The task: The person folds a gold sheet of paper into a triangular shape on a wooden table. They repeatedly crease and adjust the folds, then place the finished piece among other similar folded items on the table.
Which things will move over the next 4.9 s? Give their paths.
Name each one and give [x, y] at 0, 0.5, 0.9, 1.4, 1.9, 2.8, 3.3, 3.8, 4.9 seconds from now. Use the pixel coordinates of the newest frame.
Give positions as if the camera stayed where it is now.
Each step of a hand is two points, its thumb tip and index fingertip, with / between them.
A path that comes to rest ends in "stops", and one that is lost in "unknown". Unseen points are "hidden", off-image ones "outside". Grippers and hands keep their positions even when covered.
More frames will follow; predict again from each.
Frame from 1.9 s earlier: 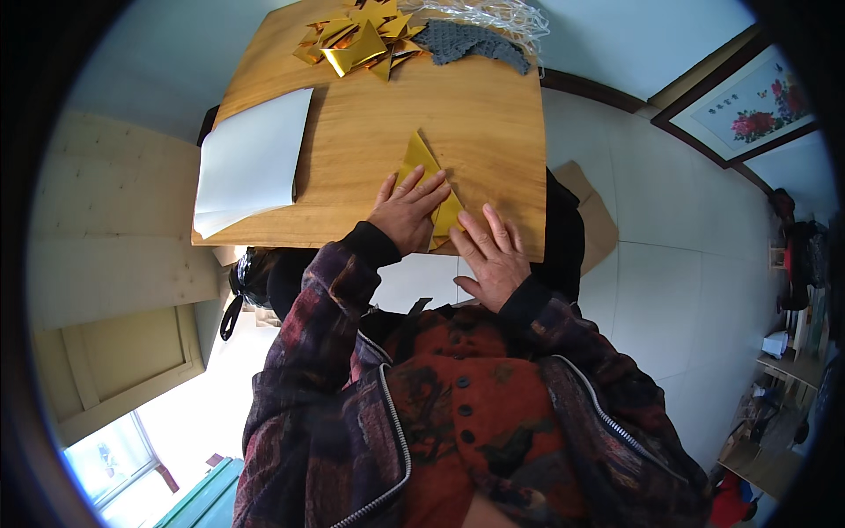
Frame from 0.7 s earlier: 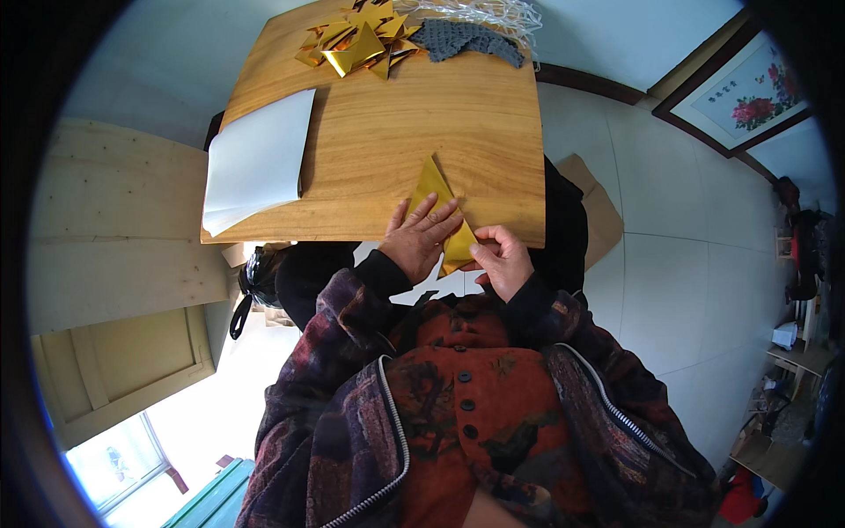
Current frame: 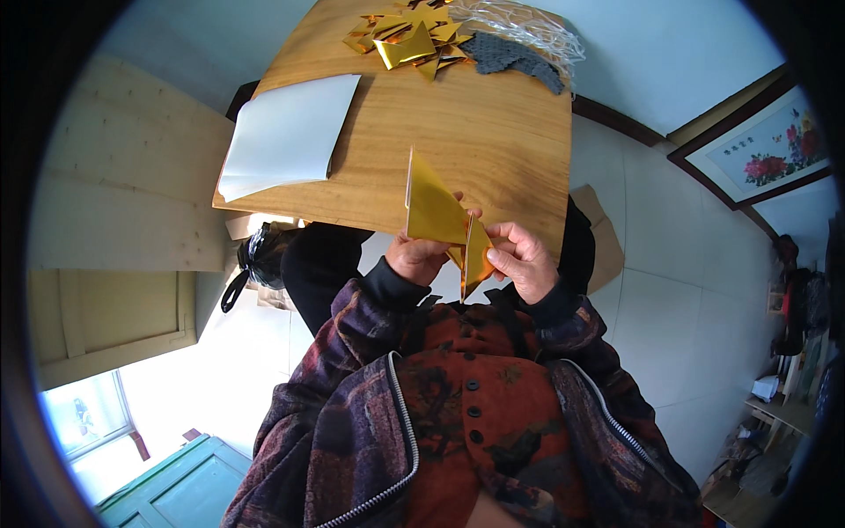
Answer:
folded gold paper ingot: [446, 222] [438, 229] [455, 216] [474, 229] [487, 224] stops
left hand: [445, 239]/[456, 197] [446, 230]/[455, 212] [462, 258]/[462, 232] [440, 269]/[449, 241] [457, 269]/[456, 249] [438, 245]/[442, 241] [439, 251]/[436, 241] [440, 253]/[431, 249] [416, 210]/[426, 185]
right hand: [487, 250]/[481, 236] [464, 261]/[464, 241] [477, 262]/[478, 261] [490, 271]/[477, 259] [484, 245]/[480, 240] [496, 230]/[495, 231] [497, 231]/[491, 228] [490, 235]/[488, 233] [493, 225]/[499, 216]

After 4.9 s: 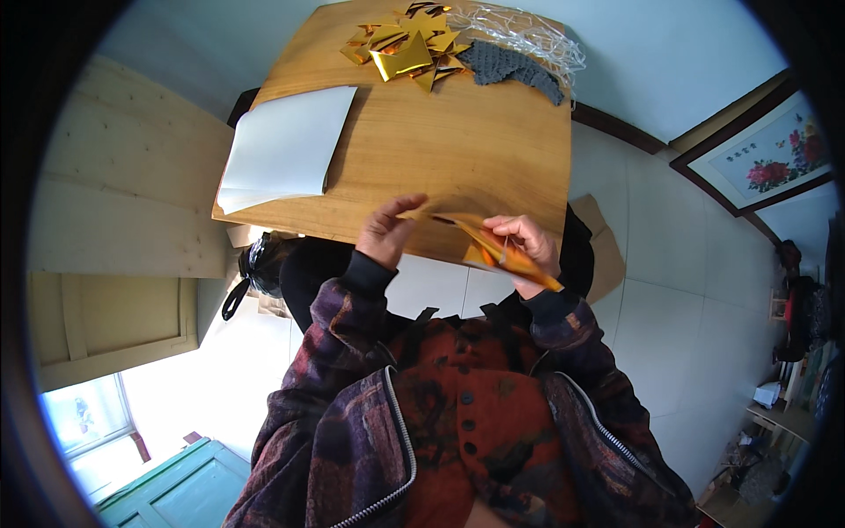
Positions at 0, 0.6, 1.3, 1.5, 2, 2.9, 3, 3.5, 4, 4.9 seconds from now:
folded gold paper ingot: [486, 242] [470, 235] [472, 227] stops
left hand: [413, 225]/[423, 200] [465, 241]/[471, 199] [463, 249]/[473, 198] [470, 249]/[471, 199] [459, 240]/[471, 201] [457, 236]/[473, 204] [456, 237]/[472, 205] [459, 240]/[481, 218] stops
right hand: [489, 242]/[495, 233] [489, 265]/[480, 240] [496, 267]/[489, 256] [498, 255]/[497, 252] [496, 230]/[501, 234] [493, 227]/[502, 228] [493, 226]/[501, 227] [492, 224]/[502, 226] [475, 276]/[470, 250] [473, 294]/[452, 274]

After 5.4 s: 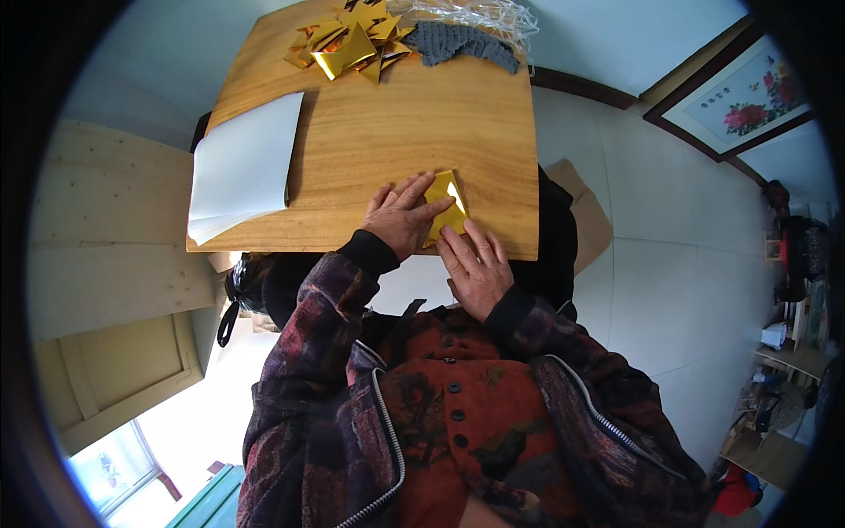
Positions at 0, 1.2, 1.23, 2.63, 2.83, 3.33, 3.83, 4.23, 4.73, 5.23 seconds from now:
folded gold paper ingot: [445, 207] [445, 213] [445, 214] [449, 257] [448, 260] [447, 255] [441, 220] [431, 209] [436, 212] [443, 213]
left hand: [428, 223]/[447, 202] [430, 230]/[450, 209] [430, 230]/[450, 209] [418, 258]/[420, 235] [418, 253]/[420, 236] [417, 249]/[418, 231] [408, 233]/[411, 212] [424, 232]/[416, 190] [435, 266]/[440, 201] [428, 255]/[441, 198]
right hand: [454, 271]/[441, 242] [451, 279]/[450, 234] [453, 278]/[452, 233] [472, 251]/[468, 250] [473, 250]/[472, 259] [459, 244]/[466, 245] [464, 216]/[467, 214] [443, 262]/[450, 204] [452, 275]/[446, 209] [457, 296]/[442, 248]

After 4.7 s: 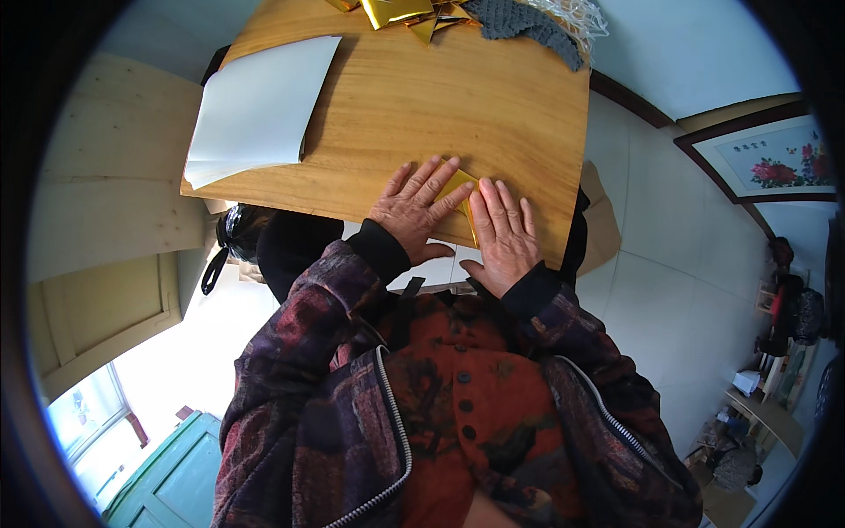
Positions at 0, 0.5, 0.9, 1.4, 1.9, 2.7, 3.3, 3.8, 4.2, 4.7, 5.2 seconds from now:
folded gold paper ingot: [462, 194] [470, 197] [470, 198] [470, 196] [455, 182] [468, 235] [443, 261] [444, 269] [439, 259] [440, 248] [440, 183]
left hand: [449, 250]/[470, 184] [443, 237]/[471, 181] [442, 237]/[470, 182] [441, 236]/[468, 180] [425, 229]/[444, 169] [407, 239]/[422, 225] [414, 238]/[418, 245] [415, 227]/[412, 244] [399, 224]/[407, 243] [400, 229]/[399, 251] [344, 221]/[360, 220]
right hand: [465, 262]/[475, 194] [466, 286]/[463, 235] [477, 273]/[483, 221] [468, 270]/[482, 210] [468, 242]/[467, 190] [506, 238]/[499, 243] [469, 271]/[465, 261] [465, 277]/[460, 262] [461, 275]/[459, 266] [462, 266]/[457, 264] [468, 191]/[471, 197]

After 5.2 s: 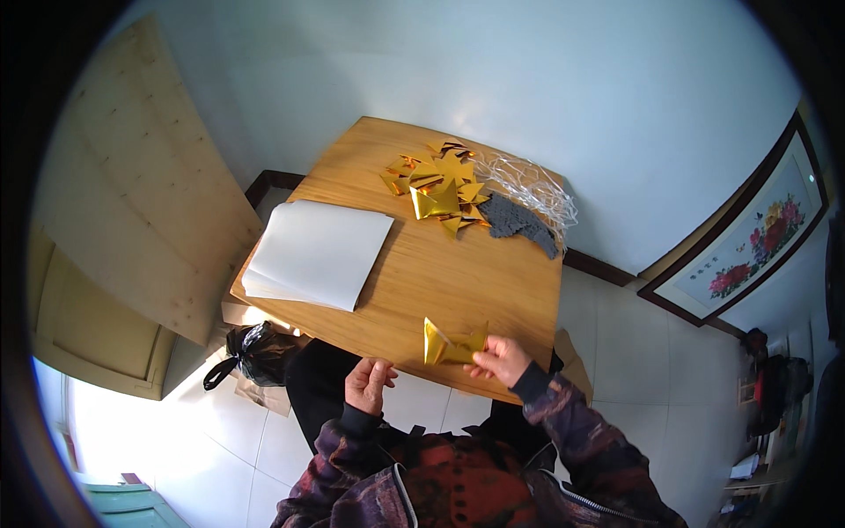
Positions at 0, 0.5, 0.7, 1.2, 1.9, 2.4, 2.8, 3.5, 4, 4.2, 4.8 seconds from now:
folded gold paper ingot: [453, 346] [434, 209] stops
gold foil sheet with white back: [317, 253] [317, 253] [317, 253] [317, 251] [382, 292] [484, 335] [481, 348] [468, 346] stops
left hand: [379, 364]/[389, 366] [363, 359]/[358, 347] [354, 328]/[342, 292] [352, 307]/[348, 294] [424, 341]/[426, 341] [455, 396]/[468, 366] [416, 366]/[421, 363] [400, 338]/[399, 341] [404, 323]/[397, 325] [402, 322]/[398, 328] [397, 324]/[389, 330]
right hand: [473, 353]/[474, 358] [455, 295]/[452, 293] [456, 325]/[453, 317] [456, 322]/[454, 316] [462, 353]/[462, 327] [513, 389]/[514, 386] [523, 380]/[522, 375] [526, 364]/[530, 365] [526, 360]/[527, 347] [525, 360]/[525, 351] [524, 361]/[527, 343]

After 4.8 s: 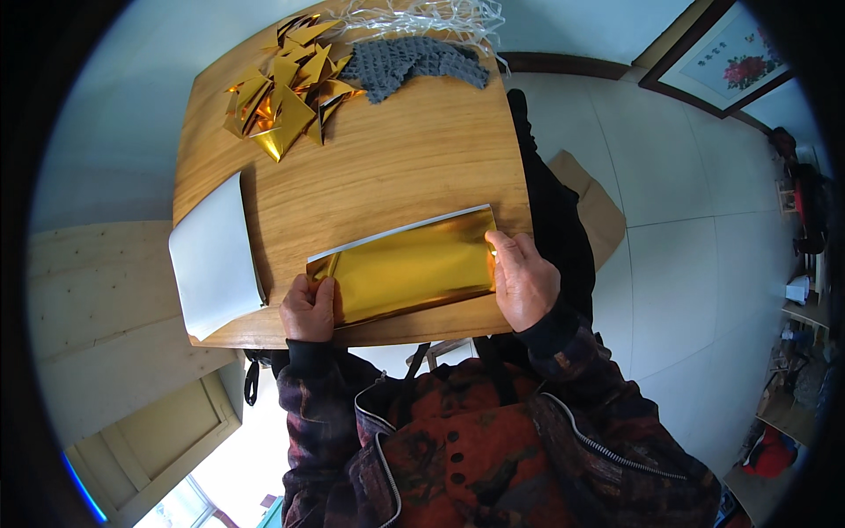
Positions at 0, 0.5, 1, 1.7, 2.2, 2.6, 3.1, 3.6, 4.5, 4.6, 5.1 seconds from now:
left hand: [326, 279]/[322, 292] [328, 279]/[319, 294] [332, 282]/[321, 291] [336, 281]/[319, 277] [336, 282]/[318, 275] [327, 283]/[309, 276] [323, 281]/[311, 276] [324, 280]/[310, 275] [323, 280]/[310, 274] [323, 280]/[309, 273] [329, 272]/[312, 265]
right hand: [499, 258]/[493, 233] [502, 259]/[494, 229] [504, 258]/[495, 227] [515, 255]/[500, 221] [511, 251]/[500, 222] [509, 257]/[498, 226] [503, 259]/[496, 225] [504, 261]/[493, 222] [498, 262]/[491, 219] [498, 263]/[490, 220] [481, 272]/[494, 215]

